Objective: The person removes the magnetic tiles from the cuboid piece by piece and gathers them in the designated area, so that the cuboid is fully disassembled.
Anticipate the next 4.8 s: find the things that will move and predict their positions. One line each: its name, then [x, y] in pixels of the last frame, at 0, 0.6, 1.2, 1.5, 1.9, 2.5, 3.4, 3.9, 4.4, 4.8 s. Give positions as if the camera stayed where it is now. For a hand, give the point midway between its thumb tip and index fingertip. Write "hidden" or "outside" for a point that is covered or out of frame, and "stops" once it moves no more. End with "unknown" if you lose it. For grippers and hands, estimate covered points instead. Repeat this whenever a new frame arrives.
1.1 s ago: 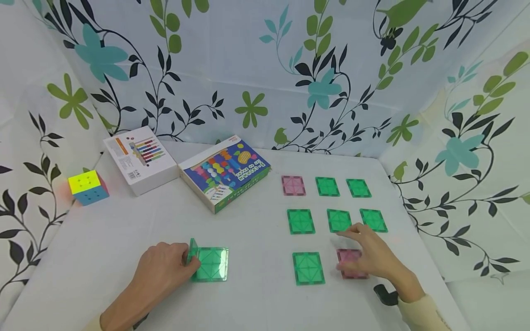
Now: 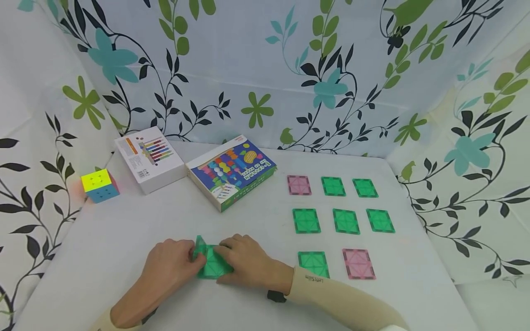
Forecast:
green square magnetic tile: [215, 263] [259, 239] [360, 236] [386, 247] [393, 257] [398, 261] stops
green square magnetic tile: [200, 249] [199, 251] [199, 252] [199, 252] [200, 251] [200, 252] [207, 251] [217, 249] [247, 243] [294, 248]
left hand: [193, 260] [190, 257] [190, 259] [190, 259] [192, 258] [191, 259] [198, 257] [210, 255] [212, 243] [206, 234]
right hand: [213, 264] [253, 240] [354, 235] [378, 247] [387, 259] [391, 262] [219, 245] [208, 249] [238, 241] [282, 248]

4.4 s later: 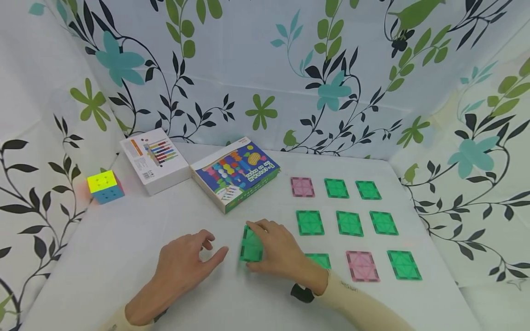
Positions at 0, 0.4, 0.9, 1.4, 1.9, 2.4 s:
green square magnetic tile: [251, 245] [298, 250] [329, 298] [324, 324] [325, 324] [290, 264]
left hand: [217, 244] [211, 236] stops
right hand: [243, 243] [286, 249] [316, 296] [309, 324] [310, 323] [279, 264]

